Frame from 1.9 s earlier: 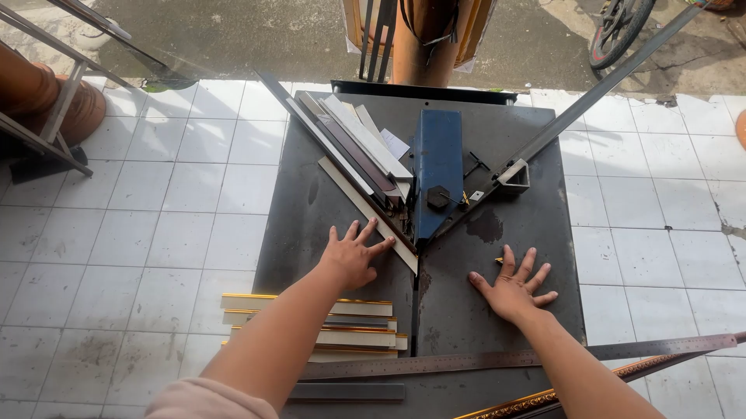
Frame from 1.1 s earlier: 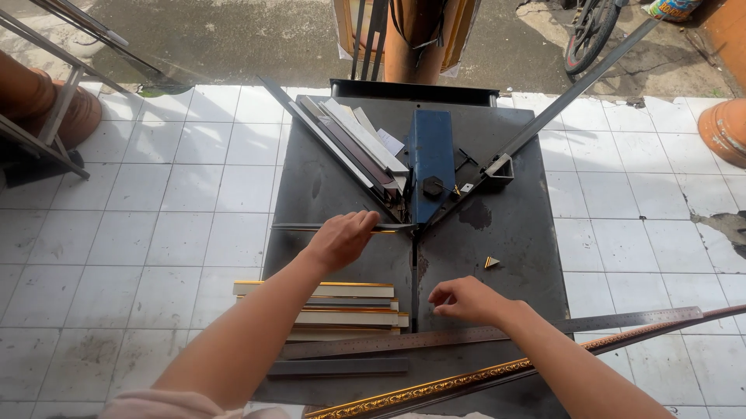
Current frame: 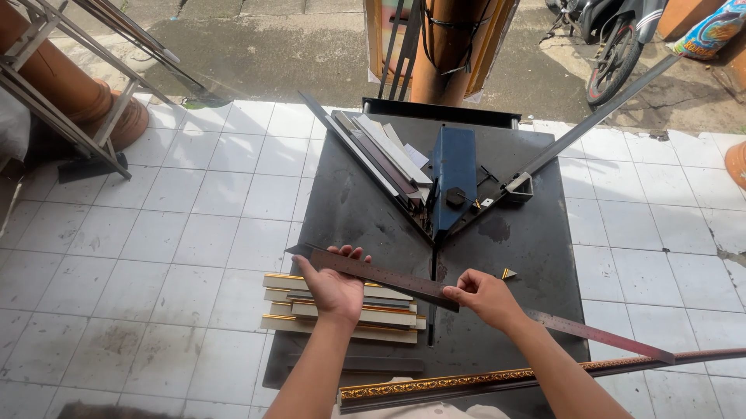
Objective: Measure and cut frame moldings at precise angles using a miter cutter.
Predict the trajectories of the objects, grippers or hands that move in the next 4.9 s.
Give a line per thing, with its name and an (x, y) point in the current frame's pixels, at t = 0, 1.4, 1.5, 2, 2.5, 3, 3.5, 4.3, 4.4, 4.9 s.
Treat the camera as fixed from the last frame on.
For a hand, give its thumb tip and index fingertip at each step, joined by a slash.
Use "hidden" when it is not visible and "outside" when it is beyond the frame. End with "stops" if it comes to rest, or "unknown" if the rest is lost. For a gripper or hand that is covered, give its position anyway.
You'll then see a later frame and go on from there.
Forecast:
gold-edged frame molding strip: (373, 278) (353, 291) (353, 294) (348, 282) (358, 282) (369, 286) (368, 283) stops
long steel ruler: (490, 303) (465, 303) (466, 309) (465, 312) (470, 308) (482, 315) stops
left hand: (294, 259)/(333, 251) (280, 259)/(314, 258) (277, 263)/(313, 262) (274, 263)/(308, 261) (282, 266)/(312, 256) (300, 271)/(319, 261) stops
right hand: (445, 290)/(460, 296) (422, 261)/(409, 264) (420, 268)/(410, 291) (417, 286)/(411, 298) (433, 302)/(436, 309) (442, 305)/(442, 312) (446, 305)/(438, 306) stops

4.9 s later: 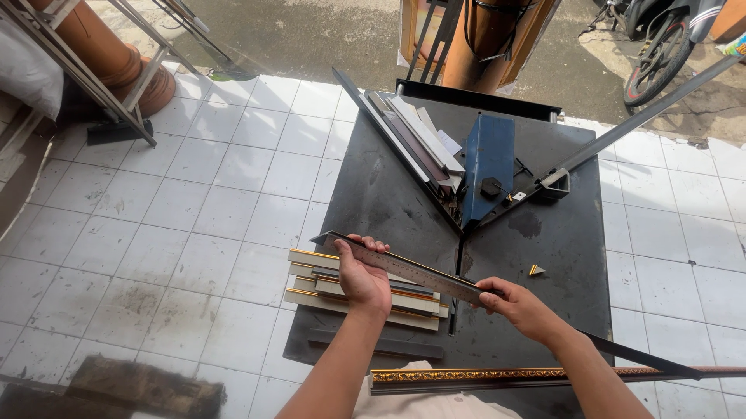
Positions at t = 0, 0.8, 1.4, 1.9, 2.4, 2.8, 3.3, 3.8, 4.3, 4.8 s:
black pen: hidden (525, 254) (485, 263) (483, 267) stops
left hand: (335, 246)/(356, 237) (326, 246)/(347, 239) (324, 249)/(343, 241) stops
right hand: (482, 295)/(472, 292) (531, 238)/(529, 255) (485, 263)/(474, 271) (476, 275)/(477, 276) (474, 279)/(475, 279) stops

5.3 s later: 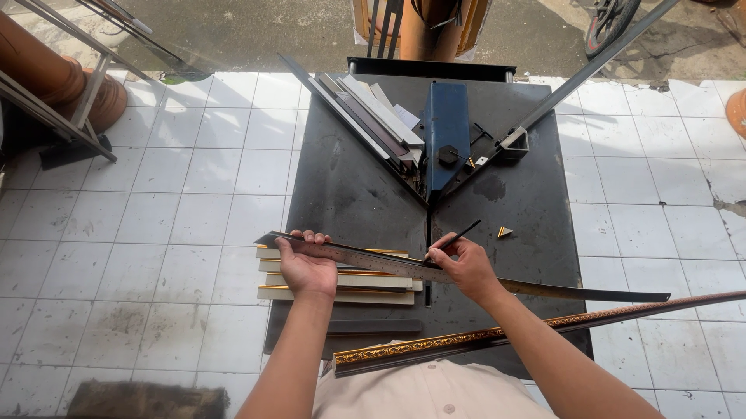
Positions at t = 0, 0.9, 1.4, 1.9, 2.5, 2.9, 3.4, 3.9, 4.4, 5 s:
gold-edged frame molding strip: (350, 249) (351, 252) (316, 249) (289, 218) (374, 256) (415, 205) (483, 182) (498, 160) (489, 135) (501, 124)
long steel ruler: (469, 279) (470, 280) (465, 283) (481, 318) (468, 311) (533, 213) stops
black pen: (453, 240) (452, 240) (477, 245) (449, 275) (469, 293) (478, 283) stops
metal fence stop block: (514, 142) (514, 142) (514, 142) (514, 142) (514, 142) (514, 142) (514, 142) (505, 142) (523, 128) (527, 132)
left hand: (276, 241)/(296, 234) (277, 243)/(296, 237) (237, 261)/(258, 252) (209, 237)/(226, 222) (290, 229)/(317, 229) (371, 150)/(400, 151) (444, 236)/(431, 229) (470, 214)/(456, 215) (470, 184)/(461, 187) (481, 177)/(471, 182)
right hand: (429, 250)/(429, 252) (429, 252)/(429, 254) (469, 261)/(467, 276) (441, 288)/(437, 304) (479, 302)/(490, 298) (430, 244)/(429, 256) (494, 198)/(485, 199) (493, 135)/(500, 134) (516, 122)/(523, 118) (490, 130)/(499, 113)

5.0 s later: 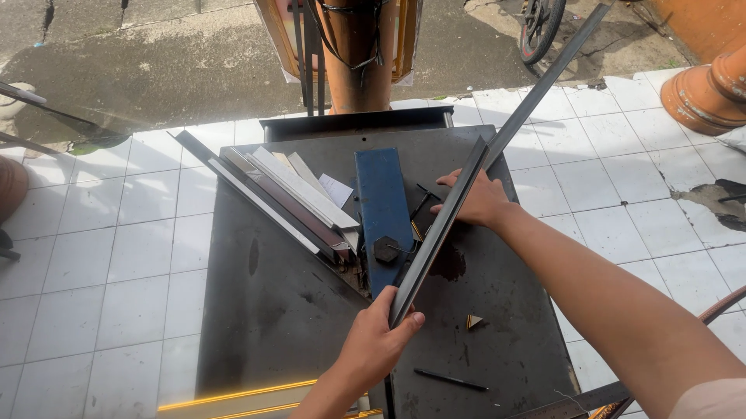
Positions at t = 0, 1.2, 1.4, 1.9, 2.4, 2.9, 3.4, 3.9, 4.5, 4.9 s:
gold-edged frame molding strip: (438, 230) (422, 313) (419, 306) (418, 293) (420, 282) (421, 271) (419, 278) (430, 283) (419, 277) (420, 276)
metal fence stop block: (476, 205) (467, 202) (467, 202) (471, 192) stops
left hand: (422, 313)/(412, 314) (387, 374)/(380, 347) (382, 359)/(374, 342) (378, 351)/(369, 344) (376, 346)/(368, 340) (355, 332)/(347, 319) (329, 345)/(297, 296) stops
right hand: (431, 211)/(439, 182) (461, 188)/(456, 189) (468, 177)/(456, 180) (440, 187)/(454, 175) (419, 306)/(418, 292) (407, 295)/(422, 263) (406, 308)/(407, 290) (415, 312)/(411, 305) (408, 301)/(433, 266) (408, 298)/(430, 265)

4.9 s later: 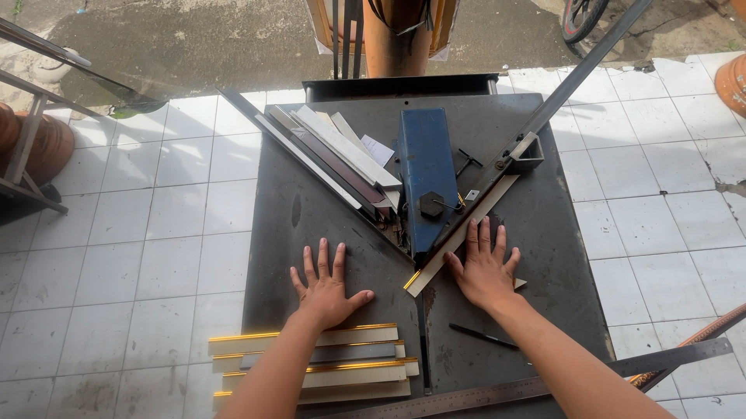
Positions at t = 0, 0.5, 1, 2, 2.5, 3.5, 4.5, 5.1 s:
right hand: (448, 254)/(471, 224) (448, 252)/(471, 223) (445, 240)/(466, 212) (447, 252)/(466, 221) (447, 265)/(445, 251) (449, 252)/(464, 222) (442, 251)/(471, 222) (441, 253)/(471, 223)

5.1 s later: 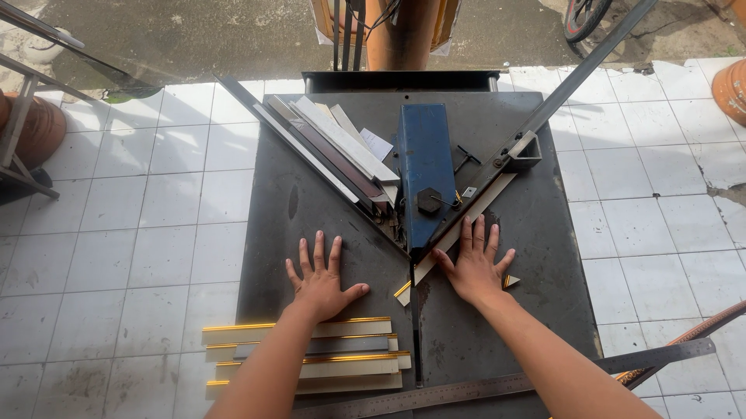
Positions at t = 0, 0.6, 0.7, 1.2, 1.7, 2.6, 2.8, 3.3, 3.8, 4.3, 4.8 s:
gold-edged frame molding strip: (464, 226) (464, 217) (464, 205) (462, 204) (463, 226) (460, 186) (460, 194) (463, 226) (462, 227) (460, 184) (464, 225)
miter cutter sliding table with blue guard: (411, 258) (411, 250) (412, 235) (411, 233) (412, 257) (411, 211) (411, 219) (413, 258) (412, 259) (411, 211) (412, 259)
left hand: (368, 284)/(338, 238) (368, 273)/(339, 228) (368, 263)/(340, 218) (368, 260)/(339, 216) (368, 284)/(337, 237) (367, 240)/(339, 197) (368, 249)/(338, 205) (367, 286)/(336, 238) (367, 284)/(336, 238) (367, 239)/(339, 197) (371, 284)/(350, 290)
right hand: (436, 250)/(466, 220) (435, 240)/(464, 212) (436, 229)/(465, 202) (435, 227)/(464, 199) (436, 248)/(465, 220) (432, 207)/(461, 181) (432, 216)/(462, 189) (436, 251)/(465, 222) (434, 250)/(464, 222) (432, 208)/(461, 182) (435, 250)/(461, 233)

